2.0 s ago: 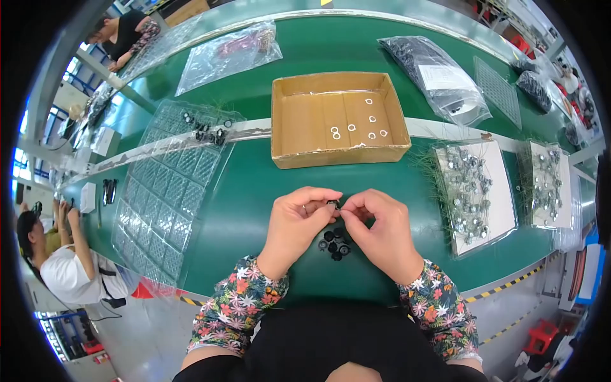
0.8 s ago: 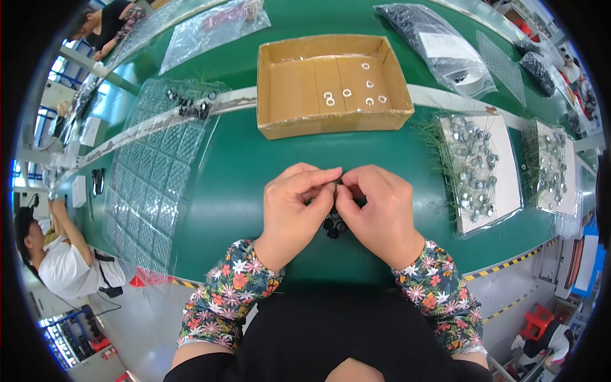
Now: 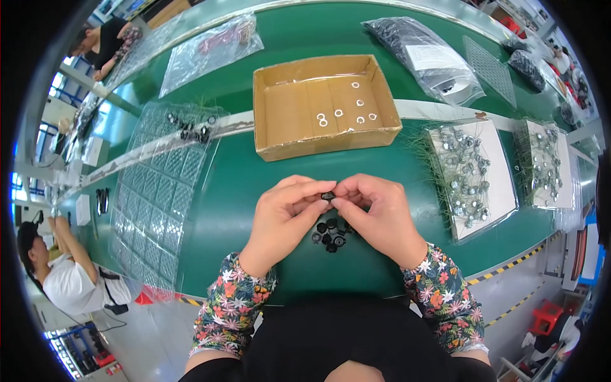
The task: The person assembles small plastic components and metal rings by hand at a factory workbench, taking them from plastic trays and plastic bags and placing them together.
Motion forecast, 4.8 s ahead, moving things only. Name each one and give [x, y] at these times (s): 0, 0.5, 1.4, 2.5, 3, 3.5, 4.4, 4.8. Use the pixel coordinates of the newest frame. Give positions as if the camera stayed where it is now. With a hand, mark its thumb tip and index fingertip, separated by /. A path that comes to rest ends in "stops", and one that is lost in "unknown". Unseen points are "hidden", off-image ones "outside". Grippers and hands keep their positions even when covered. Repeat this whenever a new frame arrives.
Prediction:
black plastic cap with wired metal disc: [327, 196] [321, 193] [311, 196] hidden hidden [176, 125] hidden hidden
left hand: [328, 206]/[338, 183] [322, 203]/[329, 179] [320, 198]/[325, 193] [207, 171]/[210, 162] [169, 118]/[165, 120] [184, 124]/[177, 123] [197, 139]/[192, 136] [187, 137]/[184, 130]
right hand: [342, 200]/[344, 195] [348, 200]/[347, 195] [351, 203]/[354, 199] [371, 193]/[372, 189] [369, 202]/[367, 197] [368, 203]/[366, 196] stops

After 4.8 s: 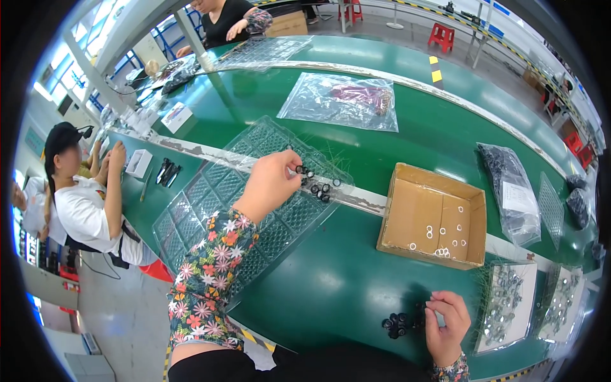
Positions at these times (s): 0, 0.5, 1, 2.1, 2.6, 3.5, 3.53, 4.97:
black plastic cap with wired metal disc: [299, 170] [323, 208] [329, 217] [323, 191] [298, 165] hidden hidden hidden
left hand: [302, 177]/[300, 168] [324, 218]/[327, 203] [333, 230]/[334, 215] [321, 204]/[327, 185] [304, 169]/[301, 161] [365, 220]/[370, 213] [374, 251]/[381, 243] [401, 292]/[405, 289]

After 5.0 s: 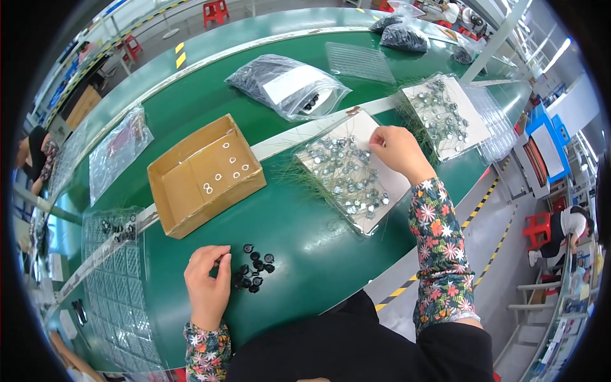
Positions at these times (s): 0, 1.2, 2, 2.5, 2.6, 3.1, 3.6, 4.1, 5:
small metal disc with thin wires: hidden [367, 152] [310, 196] [260, 236] [259, 237] [256, 244] [266, 250] [260, 245] [225, 253]
small metal disc with thin wires: hidden hidden [315, 193] [268, 231] [267, 233] [265, 240] [275, 245] [270, 239] [277, 215]
right hand: [379, 146]/[379, 146] [380, 156]/[377, 148] [322, 199]/[315, 187] [273, 236]/[265, 231] [272, 237]/[263, 232] [270, 237]/[261, 239] [277, 246]/[268, 244] [272, 242]/[267, 237] [289, 218]/[286, 208]

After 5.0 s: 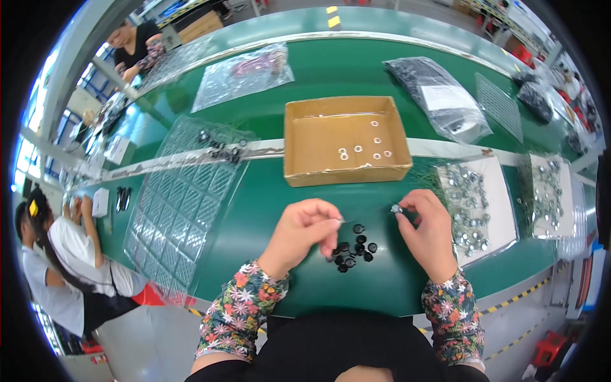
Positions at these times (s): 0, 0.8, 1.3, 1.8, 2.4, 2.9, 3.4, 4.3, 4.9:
small metal disc with thin wires: [339, 221] [346, 222] [370, 228] [372, 237] [345, 232] [340, 233] [340, 227] [344, 223] [353, 225]
left hand: [342, 224]/[344, 221] [341, 214]/[348, 223] [375, 239]/[373, 224] [372, 248]/[370, 237] [349, 244]/[350, 226] [342, 244]/[345, 227] [338, 234]/[345, 222] [344, 228]/[354, 216] [351, 232]/[358, 217]
right hand: [407, 217]/[411, 208] [360, 233]/[356, 216] [383, 231]/[383, 223] [381, 240]/[379, 233] [356, 249]/[357, 242] [357, 246]/[362, 245] [363, 243]/[368, 240] [365, 242]/[366, 239] [367, 233]/[371, 226]

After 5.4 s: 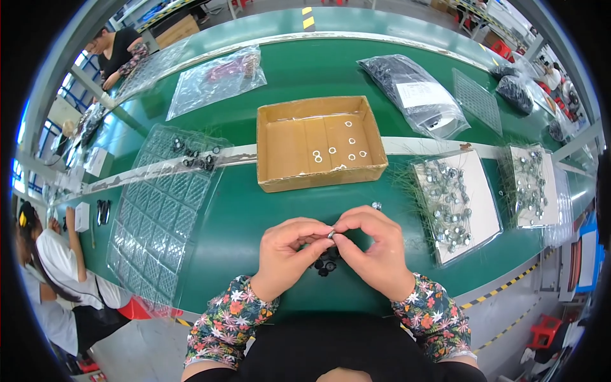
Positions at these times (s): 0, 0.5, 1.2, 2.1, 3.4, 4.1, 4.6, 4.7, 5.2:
left hand: [332, 243]/[333, 229] [327, 240]/[330, 230] [324, 236]/[327, 225] [324, 231]/[332, 211] [325, 239]/[334, 228] stops

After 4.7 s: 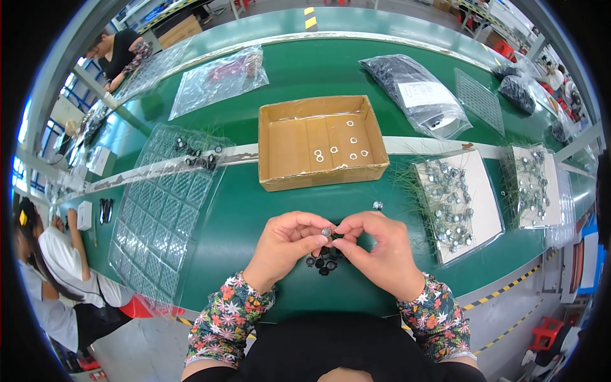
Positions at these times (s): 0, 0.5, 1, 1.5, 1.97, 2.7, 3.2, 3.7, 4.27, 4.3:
right hand: [342, 243]/[346, 231] [340, 238]/[345, 236] [343, 239]/[348, 239] [348, 240]/[349, 241] [347, 240]/[353, 240] [346, 240]/[347, 236] [347, 238]/[351, 239] [347, 238]/[351, 240] [339, 248]/[343, 246] [339, 250]/[343, 247]

